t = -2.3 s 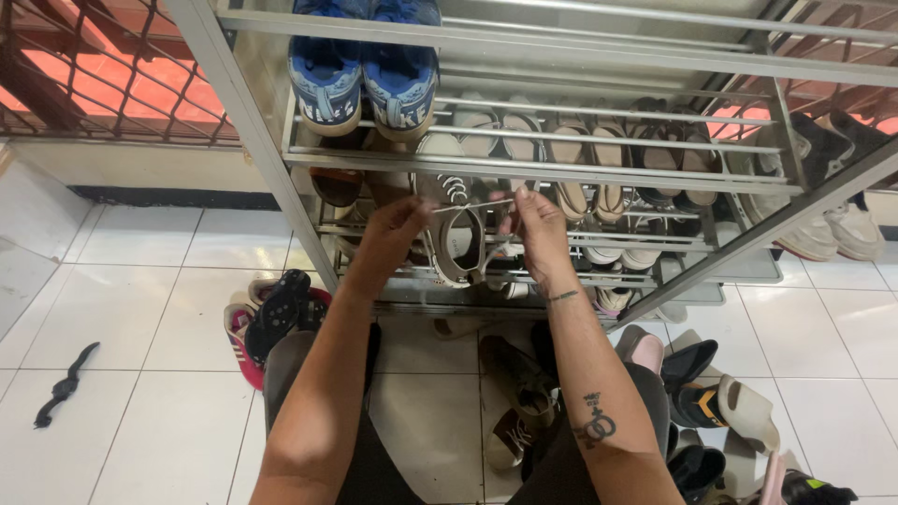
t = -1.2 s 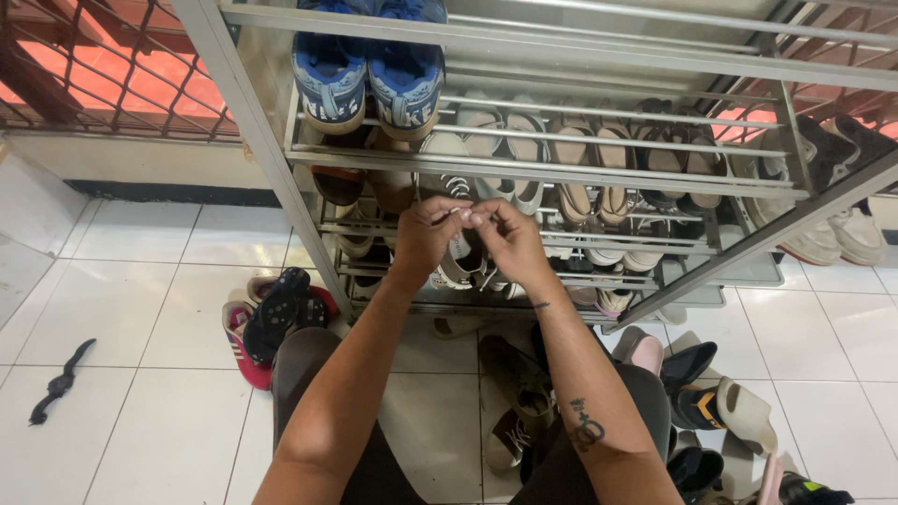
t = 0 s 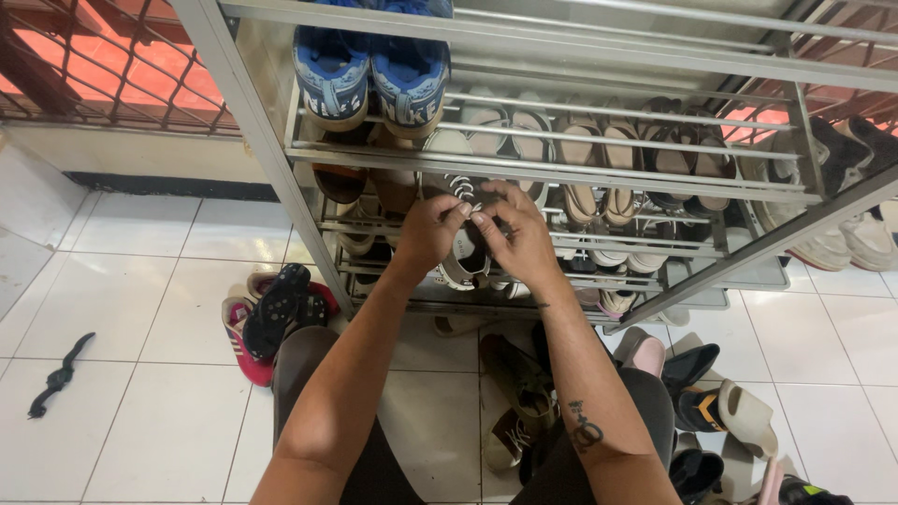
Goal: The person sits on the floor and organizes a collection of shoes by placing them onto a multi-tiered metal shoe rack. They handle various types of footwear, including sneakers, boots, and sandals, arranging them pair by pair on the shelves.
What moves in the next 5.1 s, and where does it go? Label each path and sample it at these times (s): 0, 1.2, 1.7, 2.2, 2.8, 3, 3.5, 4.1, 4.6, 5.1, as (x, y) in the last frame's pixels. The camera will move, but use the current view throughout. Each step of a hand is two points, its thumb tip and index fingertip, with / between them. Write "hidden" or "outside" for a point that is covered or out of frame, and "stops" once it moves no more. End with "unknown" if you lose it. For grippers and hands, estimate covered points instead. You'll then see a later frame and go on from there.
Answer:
brown sneaker with white laces: (457, 205) (462, 218) (504, 281) (525, 129) (523, 63) (502, 68) (468, 115) stops
green sneaker with brown toe cap: (518, 379) (518, 379) (518, 379) (518, 379) (518, 379) (518, 379) (518, 379) (525, 376) (531, 373) (545, 372)
left hand: (468, 206)/(469, 213) (455, 252)/(439, 235) (484, 324)/(483, 310) (502, 163)/(495, 133) (504, 147)/(478, 100) (500, 125)/(468, 73) (553, 257)/(561, 233) (554, 424)/(556, 409) (564, 420)/(566, 411) (575, 385)/(580, 377)
right hand: (474, 220)/(482, 216) (489, 250)/(497, 242) (542, 324)/(540, 310) (570, 158)/(575, 162) (548, 84)/(552, 93) (527, 73)/(535, 77) (649, 214)/(643, 209) (607, 412)/(609, 414) (615, 424)/(613, 420) (638, 439)/(642, 436)

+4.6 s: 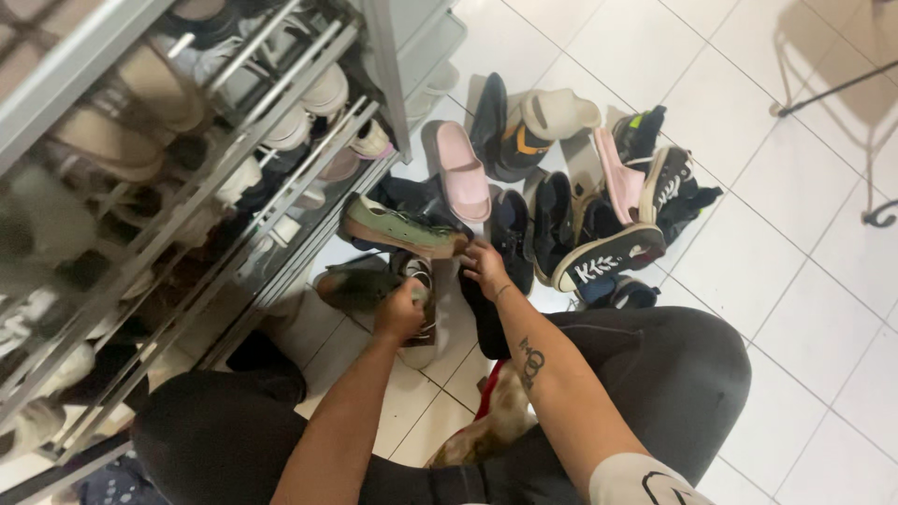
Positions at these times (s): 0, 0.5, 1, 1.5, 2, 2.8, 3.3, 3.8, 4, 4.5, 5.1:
brown sneaker with white laces: (418, 316) (418, 316) (418, 316) (418, 316) (418, 316) (418, 316) (412, 322) (339, 298) (301, 301) (257, 266) (284, 271)
green sneaker with brown toe cap: (401, 230) (410, 235) (410, 228) (398, 234) (413, 224) (424, 271) stops
green sneaker with brown toe cap: (365, 289) (372, 280) (375, 254) (324, 288) (309, 314) (315, 316) (324, 320) (266, 456) stops
left hand: (421, 300)/(419, 288) (404, 264)/(402, 253) (374, 233)/(370, 224) (311, 259)/(307, 254) (344, 306)/(330, 290) (339, 341)/(336, 323) (343, 336)/(336, 318) (330, 362)/(308, 300) (279, 378)/(217, 302) (204, 370)/(146, 305) (235, 332)/(205, 290)
right hand: (470, 247)/(471, 237) (494, 242)/(498, 231) (475, 247)/(475, 238) (443, 230)/(439, 239) (479, 197)/(486, 195) (423, 282)/(412, 270) (406, 329)/(400, 311) (331, 328)/(334, 312) (256, 321)/(254, 312) (537, 91)/(539, 122) (241, 346)/(241, 309)

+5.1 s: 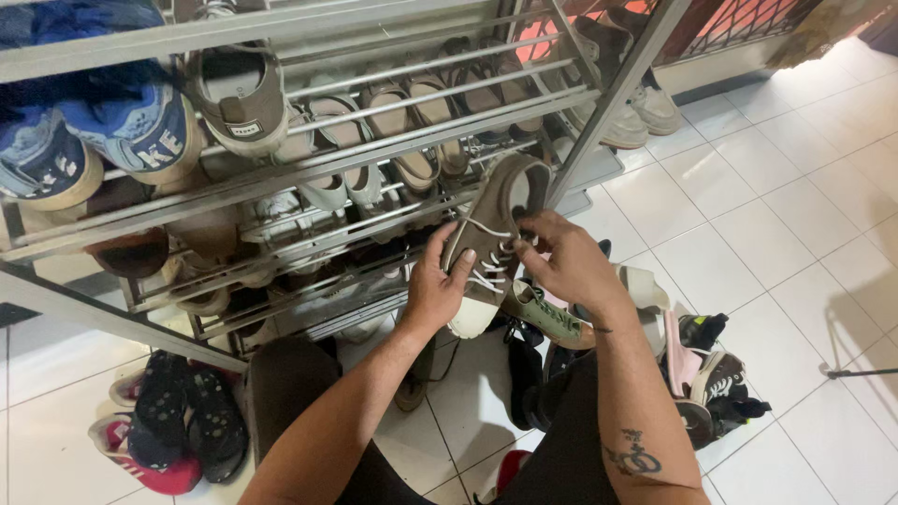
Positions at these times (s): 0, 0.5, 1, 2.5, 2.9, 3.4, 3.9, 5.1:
brown sneaker with white laces: (491, 244) (462, 186) (416, 147) (399, 132) (407, 143) (413, 142) (402, 137) (414, 146)
left hand: (472, 254)/(457, 227) (443, 222)/(409, 178) (386, 103)/(362, 80) outside outside (465, 91)/outside (324, 12)/outside (447, 67)/(456, 27)
right hand: (515, 244)/(517, 227) (473, 196)/(479, 177) (395, 86)/(392, 67) outside (446, 54)/(421, 27) (453, 19)/(418, 23) (480, 2)/(449, 6) outside

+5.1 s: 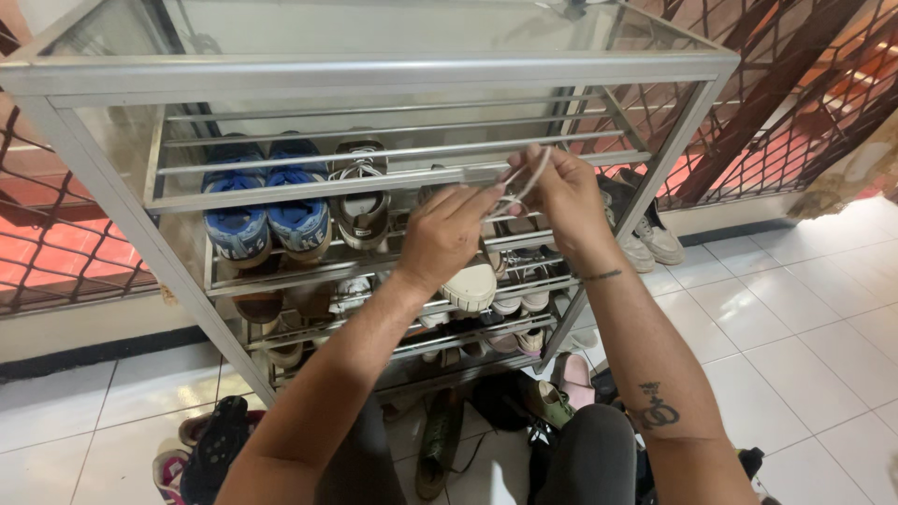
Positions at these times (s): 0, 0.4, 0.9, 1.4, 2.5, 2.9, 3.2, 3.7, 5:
left hand: (492, 208)/(498, 189) (483, 213)/(484, 213) (488, 193)/(490, 195) (335, 216)/(344, 221) (427, 217)/(431, 212) (435, 199)/(444, 198) (450, 212)/(458, 205) (459, 219)/(457, 195) (456, 209)/(462, 217)
right hand: (534, 149)/(515, 163) (532, 159)/(532, 155) (487, 219)/(497, 204) (558, 192)/(551, 205) (482, 211)/(485, 212) (510, 182)/(498, 195) (481, 196)/(471, 188) (469, 216)/(469, 207) (459, 228)/(467, 217)

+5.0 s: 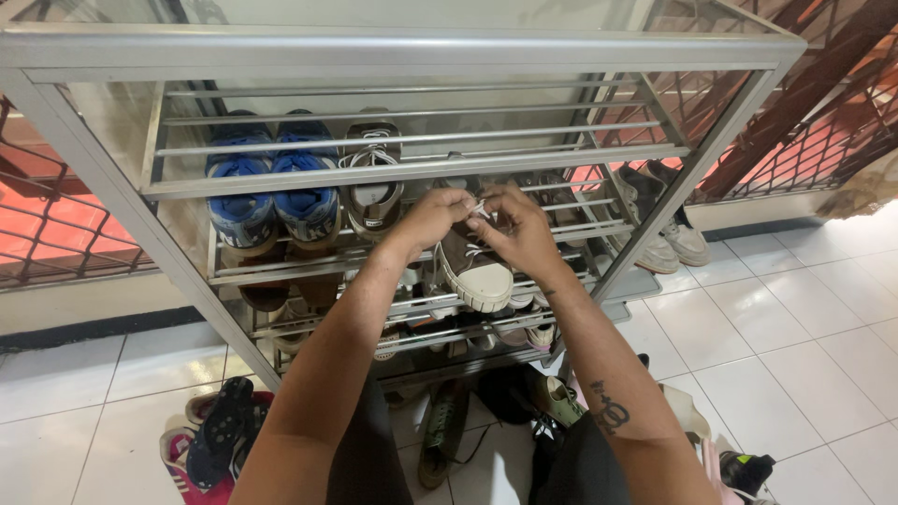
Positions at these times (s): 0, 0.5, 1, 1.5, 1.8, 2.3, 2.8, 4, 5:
brown sneaker with white laces: (473, 250) (472, 244) (470, 243) (477, 242) (474, 238) (490, 247) (466, 224) (449, 205) (449, 205)
left hand: (473, 202)/(478, 211) (423, 191)/(422, 193) (462, 265)/(420, 236) (448, 285)/(418, 258) (439, 235)/(404, 211) (457, 189)/(449, 175) (414, 231)/(411, 196) (437, 279)/(434, 249) (447, 468)/(448, 459)
right hand: (475, 225)/(484, 213) (525, 207)/(523, 213) (503, 214)/(480, 181) (518, 225)/(519, 205) (519, 268)/(529, 251) (494, 303)/(509, 264) (471, 273)/(491, 271) (506, 280)/(517, 251) (497, 422)/(499, 412)

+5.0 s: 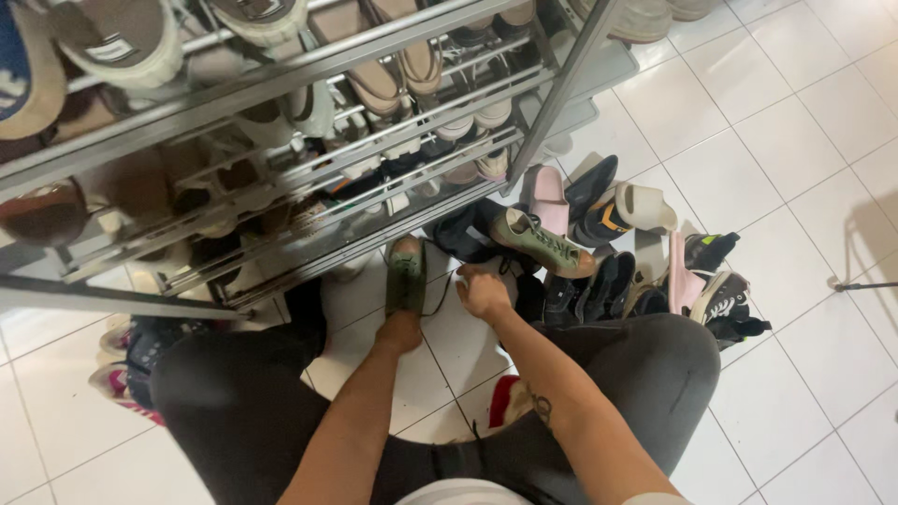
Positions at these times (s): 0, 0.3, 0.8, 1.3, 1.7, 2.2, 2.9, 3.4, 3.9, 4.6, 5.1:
green sneaker with brown toe cap: (544, 244) (544, 244) (546, 246) (533, 244) (544, 250) (518, 220) (501, 193) (427, 76) outside outside outside
green sneaker with brown toe cap: (406, 283) (407, 289) (411, 275) (427, 291) (411, 277) (354, 208) (317, 118) (297, 137) hidden hidden hidden
left hand: (415, 333)/(416, 323) (413, 360)/(414, 347) (425, 325)/(423, 314) (419, 321)/(420, 296) (400, 347)/(397, 312) (384, 304)/(371, 279) (356, 172)/(340, 135) (381, 169)/(370, 133) outside (406, 15)/outside (401, 4)/outside
right hand: (458, 282)/(460, 270) (475, 263)/(481, 245) (496, 254)/(513, 234) (511, 219)/(522, 227) (530, 285)/(560, 245) (513, 325)/(531, 282) (494, 318)/(514, 287) (460, 242)/(479, 191) (432, 130)/(439, 49) outside outside

